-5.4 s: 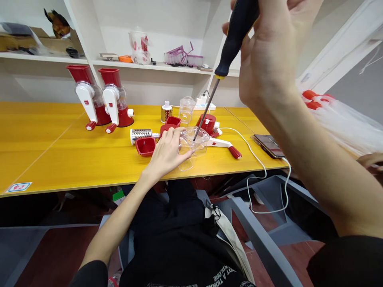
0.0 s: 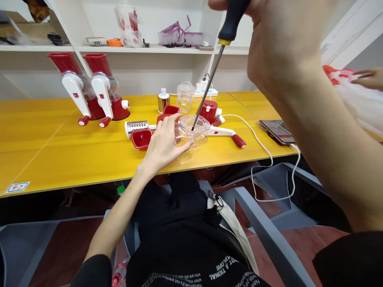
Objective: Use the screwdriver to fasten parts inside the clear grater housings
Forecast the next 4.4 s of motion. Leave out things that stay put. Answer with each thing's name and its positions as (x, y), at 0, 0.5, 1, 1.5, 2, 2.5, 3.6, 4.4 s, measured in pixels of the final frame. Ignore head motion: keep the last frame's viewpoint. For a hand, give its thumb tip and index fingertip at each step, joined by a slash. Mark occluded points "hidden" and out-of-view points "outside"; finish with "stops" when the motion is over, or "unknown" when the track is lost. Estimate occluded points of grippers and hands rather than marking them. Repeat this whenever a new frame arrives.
black and yellow screwdriver: hidden hidden (291, 41) (295, 56) (277, 61) (278, 60) (276, 62) (269, 59)
left hand: (191, 142)/(183, 116) (190, 142)/(183, 117) (188, 142)/(183, 119) (202, 137)/(197, 108) (198, 137)/(198, 107) (199, 132)/(195, 109) (200, 129)/(192, 112) (200, 127)/(186, 113)

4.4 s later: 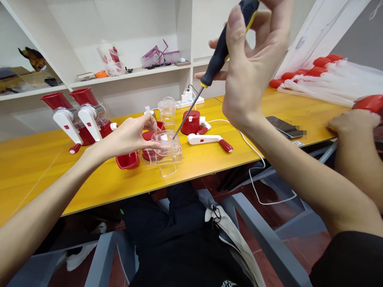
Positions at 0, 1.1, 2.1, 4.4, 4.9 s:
black and yellow screwdriver: (206, 81) (206, 87) (208, 86) hidden (173, 75)
left hand: (168, 146)/(156, 133) (162, 147)/(158, 129) (165, 155)/(166, 133) (164, 157)/(149, 131) (164, 157)/(148, 132)

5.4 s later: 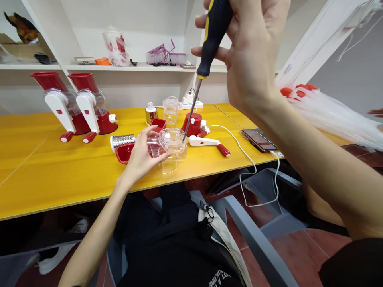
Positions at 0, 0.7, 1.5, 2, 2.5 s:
right hand: outside (220, 3)/outside (217, 3)/outside (255, 4)/outside unknown

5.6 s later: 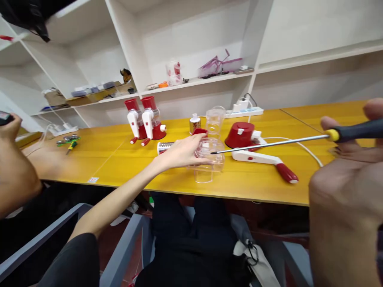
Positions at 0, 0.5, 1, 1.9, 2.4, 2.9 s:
black and yellow screwdriver: hidden hidden (347, 130) hidden hidden (272, 91)
clear plastic grater housing: (207, 156) (211, 159) (213, 157) (211, 155) (210, 158) (220, 161)
left hand: (211, 163)/(207, 136) (212, 165)/(221, 138) (215, 162)/(221, 140) (220, 172)/(206, 136) (220, 180)/(195, 144) (214, 174)/(202, 148)

